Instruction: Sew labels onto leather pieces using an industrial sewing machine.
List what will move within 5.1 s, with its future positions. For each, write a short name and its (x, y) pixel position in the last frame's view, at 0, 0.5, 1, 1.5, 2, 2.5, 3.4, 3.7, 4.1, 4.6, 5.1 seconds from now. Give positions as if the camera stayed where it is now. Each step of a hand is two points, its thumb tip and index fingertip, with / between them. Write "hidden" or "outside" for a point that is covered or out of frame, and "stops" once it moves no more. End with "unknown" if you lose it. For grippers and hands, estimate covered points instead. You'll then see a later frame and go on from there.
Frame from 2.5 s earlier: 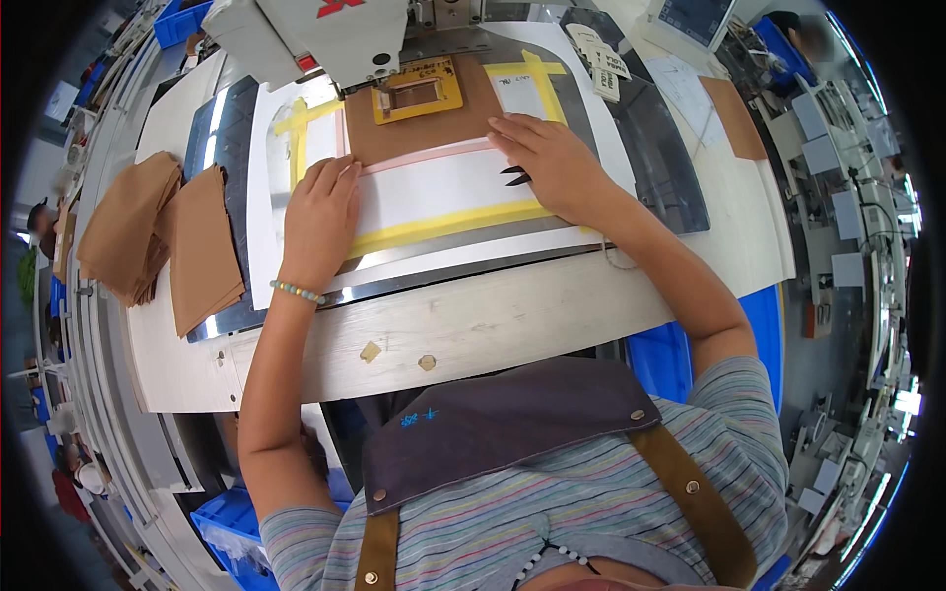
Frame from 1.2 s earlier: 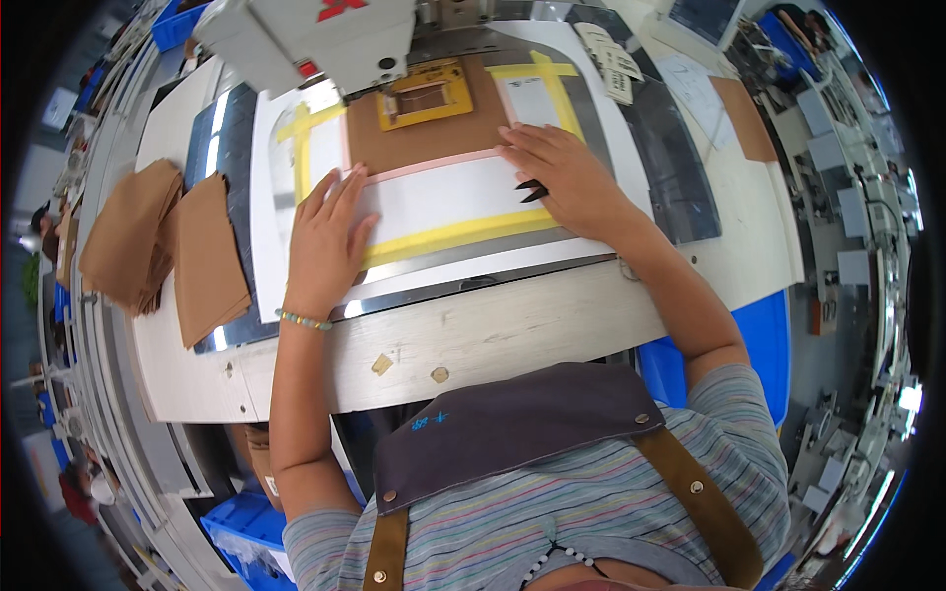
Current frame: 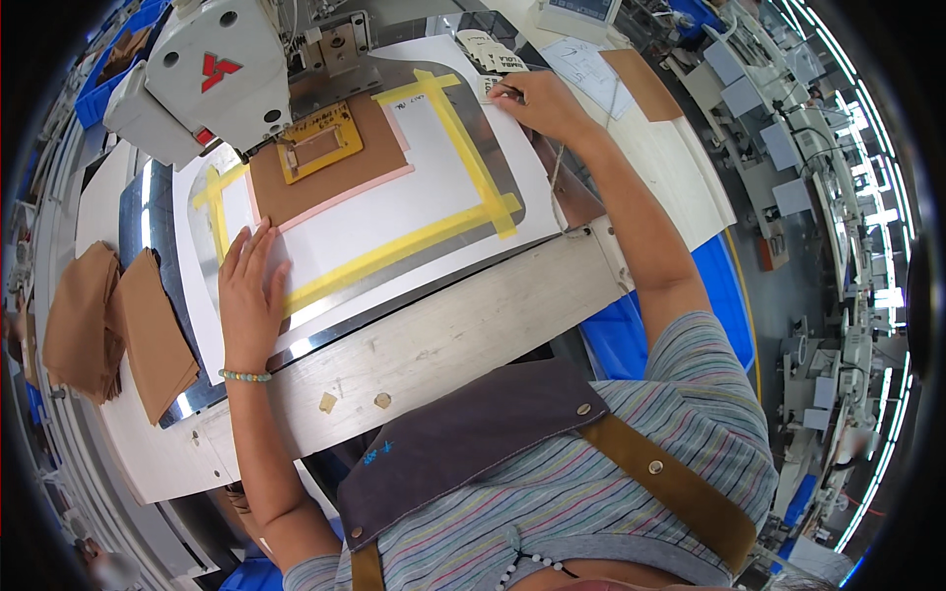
black thread snips: (511, 93) (511, 90) (513, 82) (344, 114) (332, 114) (334, 167) (334, 170) (334, 167) (339, 166) (335, 165) (324, 147)
white Bimba y Lola label: (492, 86) (491, 92) (487, 92) (333, 160) (314, 147) (304, 150) (306, 156) (303, 153) (305, 155) (308, 151) (303, 135)
left hand: (278, 265)/(271, 230) (279, 266)/(272, 230) (274, 270)/(267, 236) (296, 240)/(292, 209) (314, 196)/(306, 160) (327, 179)/(309, 150) (319, 184)/(296, 151) (296, 211)/(276, 182) (285, 240)/(271, 210) (283, 258)/(272, 226) (275, 224)/(267, 191)
right hand: (501, 99)/(498, 93) (506, 100)/(503, 80) (495, 101)/(507, 98) (329, 144)/(329, 143) (328, 132)/(329, 125) (353, 156)/(316, 155) (347, 165)/(310, 159) (346, 159)/(310, 156) (351, 159)/(311, 156) (350, 157)/(314, 157) (344, 142)/(312, 139)

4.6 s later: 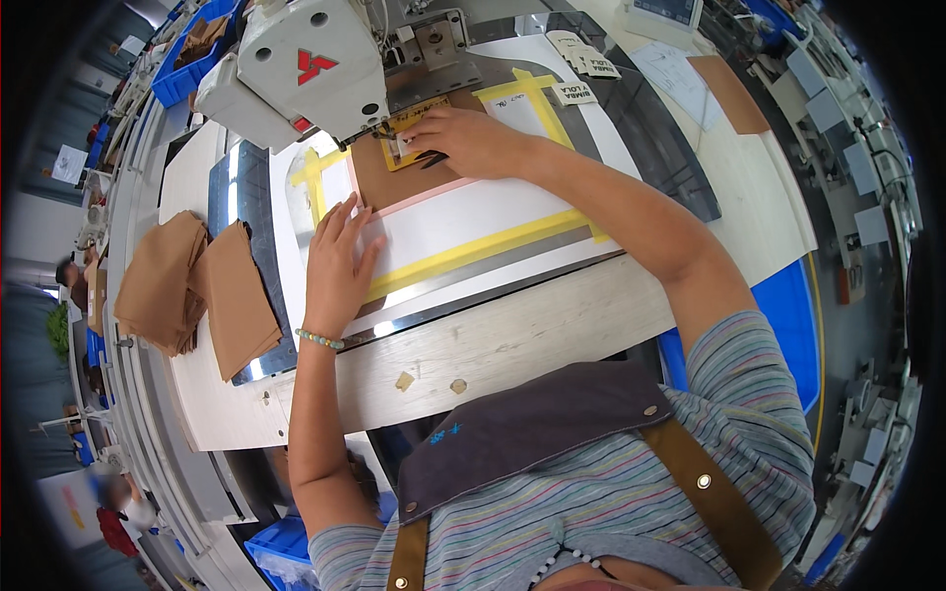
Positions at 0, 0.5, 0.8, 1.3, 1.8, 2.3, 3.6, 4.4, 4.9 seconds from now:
black thread snips: (432, 158) (420, 140) (480, 96) (513, 72) (500, 81) (500, 82) (486, 94) (447, 112) (444, 193)
brown leather piece: (406, 176) (406, 176) (406, 176) (406, 176) (406, 176) (406, 176) (406, 162) (404, 178) (377, 188)
white Bimba y Lola label: (405, 143) (399, 127) (412, 123) (402, 132) (383, 149) (383, 147) (389, 139) (398, 161) (403, 165)
left hand: (377, 242)/(367, 211) (370, 209)/(363, 178) (377, 200)/(370, 166) (395, 180)/(384, 145) (393, 183)/(389, 154) (386, 180)/(385, 156) (348, 183)/(337, 166) (352, 199)/(353, 199) (361, 203)/(368, 202)
right hand: (447, 152)/(411, 148) (441, 136)/(408, 131) (483, 105)/(460, 90) (501, 71)/(493, 66) (489, 84)/(482, 77) (486, 86)/(480, 80) (472, 97)/(469, 93) (445, 127)/(434, 113) (450, 189)/(445, 176)

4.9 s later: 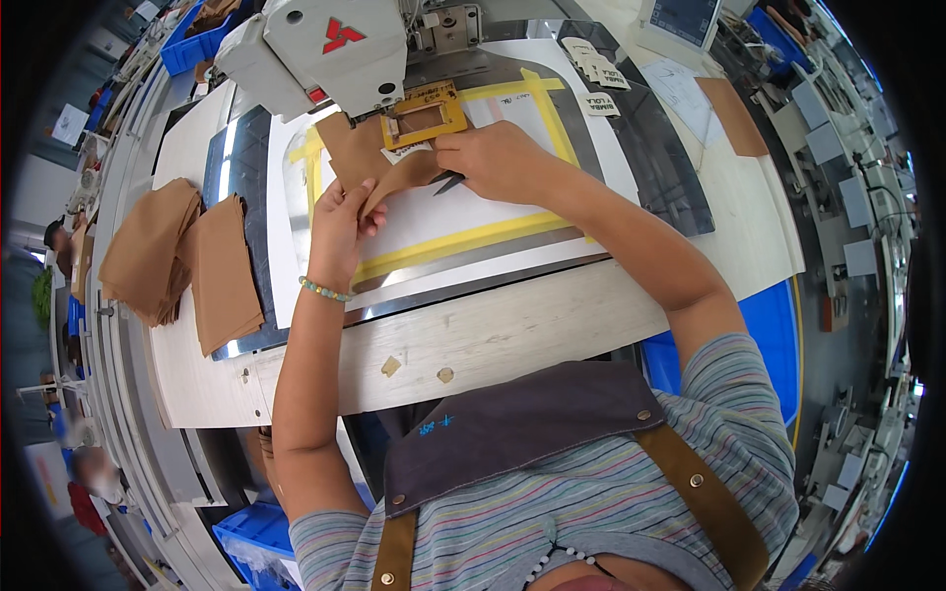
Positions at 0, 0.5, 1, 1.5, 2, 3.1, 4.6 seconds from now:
black thread snips: (448, 180) (406, 153) (420, 150) (367, 182) (446, 139) (437, 159) (386, 227)
brown leather piece: (393, 160) (309, 244) (254, 293) (261, 344) (236, 463) hidden hidden
brown leather piece: (225, 275) (225, 275) (225, 275) (225, 275) (225, 275) (220, 273) (318, 198)
white Bimba y Lola label: (409, 149) (305, 232) (264, 268) (264, 301) (243, 463) hidden hidden
left hand: (364, 182)/(371, 183) (272, 286)/(276, 274) (241, 340)/(243, 335) (237, 370)/(236, 345) (250, 495)/(237, 498) (251, 322)/(251, 312) (304, 276)/(308, 249)
right hand: (454, 177)/(450, 164) (398, 163)/(396, 141) (403, 168)/(399, 148) (365, 194)/(368, 179) (429, 155)/(433, 140) (424, 172)/(423, 153) (405, 208)/(387, 204)

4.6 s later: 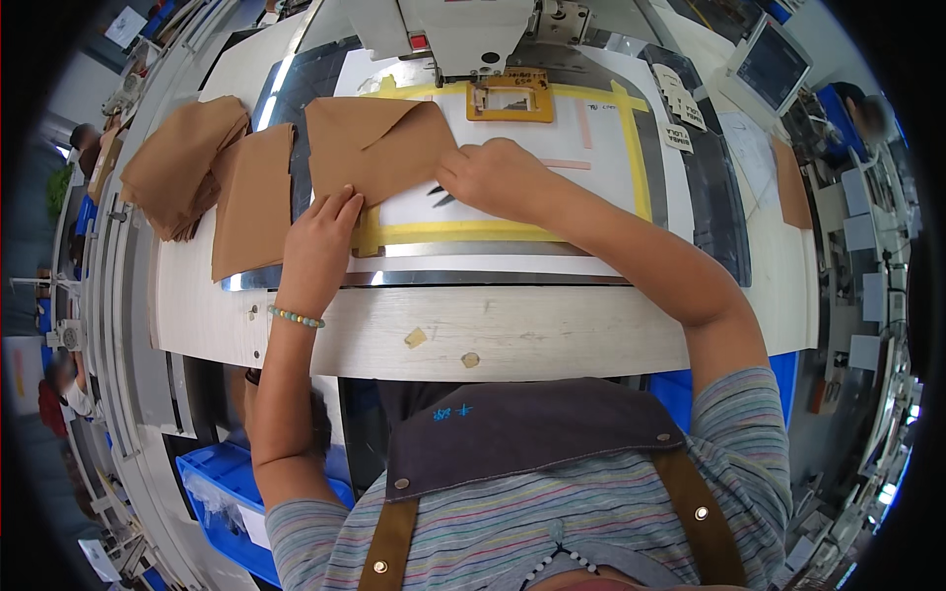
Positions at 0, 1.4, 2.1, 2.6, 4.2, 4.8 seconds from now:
black thread snips: (442, 195) (546, 165) (575, 203) (580, 204) (676, 151) (627, 149)
brown leather piece: (377, 148) (490, 127) (508, 130) (508, 131) (517, 137) (517, 137)
left hand: (343, 223)/(355, 197) (418, 164)/(429, 150) (435, 189)/(441, 155) (432, 188)/(439, 146) (424, 192)/(434, 161) (478, 165)/(494, 155)
right hand: (466, 181)/(450, 172) (571, 163)/(564, 158) (578, 197)/(563, 160) (582, 200)/(567, 162) (693, 162)/(686, 154) (631, 134)/(620, 113)

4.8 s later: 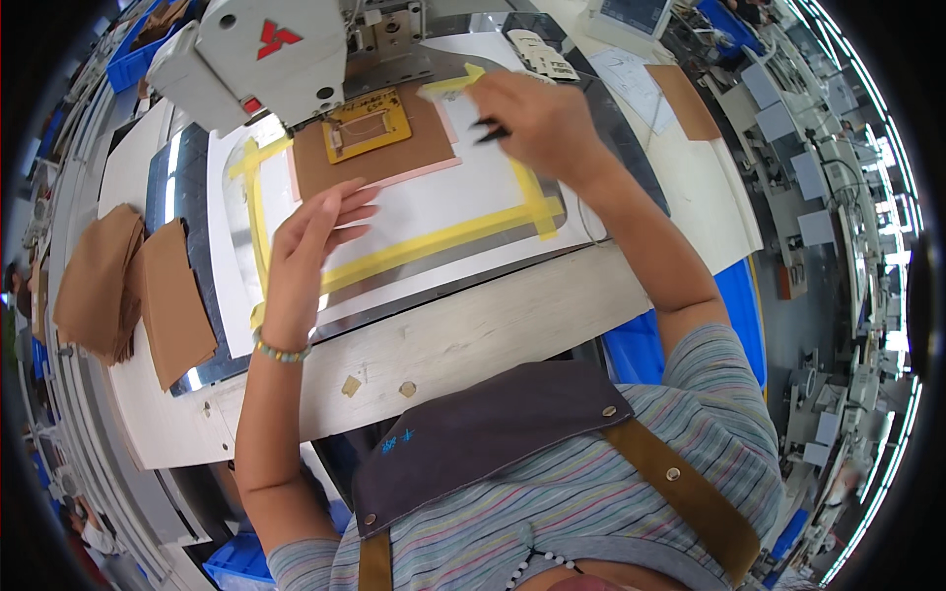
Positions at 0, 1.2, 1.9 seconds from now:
black thread snips: (491, 130) (388, 90) (377, 146)
left hand: (343, 205)/(359, 186) (361, 179)/(356, 145) (349, 170)/(350, 141)
right hand: (492, 113)/(472, 97) (375, 111)/(383, 109) (403, 131)/(374, 131)

